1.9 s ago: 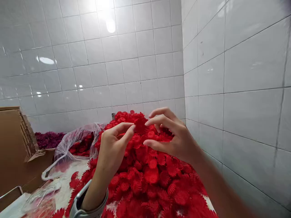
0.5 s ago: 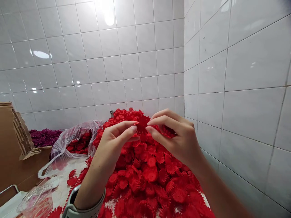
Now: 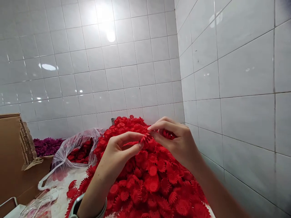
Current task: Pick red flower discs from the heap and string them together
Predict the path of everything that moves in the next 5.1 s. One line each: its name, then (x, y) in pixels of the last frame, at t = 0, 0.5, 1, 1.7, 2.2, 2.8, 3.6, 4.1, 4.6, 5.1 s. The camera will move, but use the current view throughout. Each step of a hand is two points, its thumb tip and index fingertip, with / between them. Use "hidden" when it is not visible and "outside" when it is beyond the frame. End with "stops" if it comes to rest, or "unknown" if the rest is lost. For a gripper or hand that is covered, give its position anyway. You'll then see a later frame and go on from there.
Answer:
small stack of red flower discs: (146, 137) (145, 136) (146, 131) (144, 133) (134, 130) (137, 135) (140, 143) (137, 137) (132, 132) (141, 135)
left hand: (145, 143)/(147, 137) (146, 141)/(147, 135) (143, 138)/(145, 132) (145, 137)/(143, 132) (136, 130)/(144, 137) (137, 134)/(144, 142) (146, 142)/(137, 170) (138, 132)/(146, 147) (132, 134)/(142, 134) (145, 136)/(148, 143)
right hand: (153, 132)/(148, 134) (147, 136)/(149, 138) (147, 134)/(145, 134) (145, 135)/(145, 140) (155, 121)/(160, 136) (152, 126)/(158, 139) (140, 151)/(144, 151) (154, 122)/(155, 126) (150, 129)/(153, 135) (144, 133)/(144, 140)

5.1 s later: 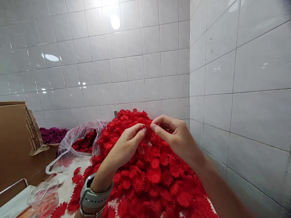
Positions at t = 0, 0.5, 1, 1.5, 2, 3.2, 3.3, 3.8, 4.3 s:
small stack of red flower discs: (147, 127) (144, 126) (149, 125) (139, 126) (147, 129) (148, 124) (147, 125) (149, 119) (154, 123)
left hand: (151, 128)/(154, 135) (144, 124)/(135, 146) (151, 127)/(150, 146) (143, 122)/(143, 133) (150, 125)/(137, 147) (146, 125)/(146, 124) (145, 125)/(147, 124) (149, 126)/(149, 125) (152, 133)/(154, 130)
right hand: (150, 125)/(150, 131) (149, 124)/(150, 129) (153, 125)/(156, 132) (158, 121)/(164, 122) (145, 134)/(149, 136) (146, 130)/(149, 115) (147, 127)/(153, 117) (154, 124)/(151, 123) (156, 124)/(155, 126)

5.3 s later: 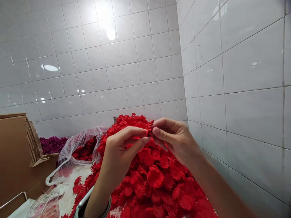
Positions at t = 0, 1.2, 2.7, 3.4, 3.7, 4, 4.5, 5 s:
small stack of red flower discs: (150, 129) (143, 127) (144, 131) (145, 128) (140, 133) (143, 130) (146, 128) (144, 131)
left hand: (149, 138)/(152, 135) (134, 129)/(133, 132) (145, 129)/(140, 142) (146, 131)/(143, 139) (141, 128)/(131, 142) (141, 126)/(135, 141) (139, 127)/(138, 125) (143, 129)/(140, 136)
right hand: (151, 129)/(152, 132) (152, 125)/(151, 124) (144, 129)/(147, 140) (148, 123)/(149, 132) (156, 117)/(154, 122) (143, 132)/(139, 135) (150, 123)/(150, 131) (146, 130)/(148, 136)

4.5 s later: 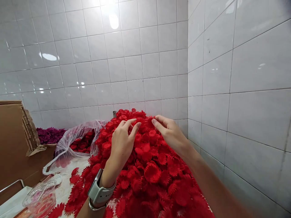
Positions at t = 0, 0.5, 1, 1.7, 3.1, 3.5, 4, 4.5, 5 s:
small stack of red flower discs: (146, 123) (144, 126) (145, 125) (142, 128) (145, 125) stops
left hand: (139, 122)/(138, 120) (143, 123)/(139, 131) (143, 123)/(137, 134) (150, 127)/(140, 141) (145, 130)/(143, 130) (147, 126)/(147, 127) (151, 129)/(150, 134) (142, 123)/(144, 119) (144, 125)/(149, 123)
right hand: (151, 118)/(151, 127) (147, 125)/(149, 132) (149, 120)/(150, 126) (143, 131)/(143, 130) (149, 122)/(153, 119) (151, 122)/(149, 122) (146, 126)/(144, 126) (148, 122)/(148, 124) (145, 123)/(148, 128)

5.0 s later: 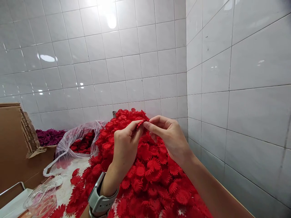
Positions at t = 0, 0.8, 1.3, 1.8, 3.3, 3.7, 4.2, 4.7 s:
small stack of red flower discs: (141, 125) (147, 123) (140, 126) (142, 125) (144, 120) (147, 121) (146, 122) (145, 124)
left hand: (143, 125)/(148, 122) (152, 131)/(151, 115) (137, 121)/(138, 124) (132, 125)/(130, 126) (142, 119)/(145, 113) (145, 121)/(148, 116) (143, 121)/(146, 118) (142, 119)/(145, 119)
right hand: (144, 124)/(147, 128) (147, 123)/(148, 123) (146, 124)/(148, 129) (150, 122)/(158, 131) (145, 127)/(143, 124) (147, 128)/(148, 125) (147, 129)/(146, 126) (146, 130)/(146, 127)

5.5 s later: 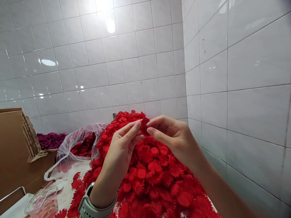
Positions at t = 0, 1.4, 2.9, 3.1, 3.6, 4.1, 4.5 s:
small stack of red flower discs: (145, 125) (153, 126) (159, 120) (161, 116) (150, 123) (147, 123) (149, 128)
left hand: (142, 122)/(144, 121) (150, 131)/(153, 128) (147, 126)/(146, 128) (144, 125)/(137, 131) (147, 125)/(148, 125) (147, 127)/(148, 126) (146, 130)/(146, 134)
right hand: (147, 130)/(147, 129) (157, 125)/(159, 120) (165, 118)/(168, 111) (166, 116)/(169, 110) (153, 122)/(154, 118) (149, 126)/(152, 121) (154, 124)/(155, 117)

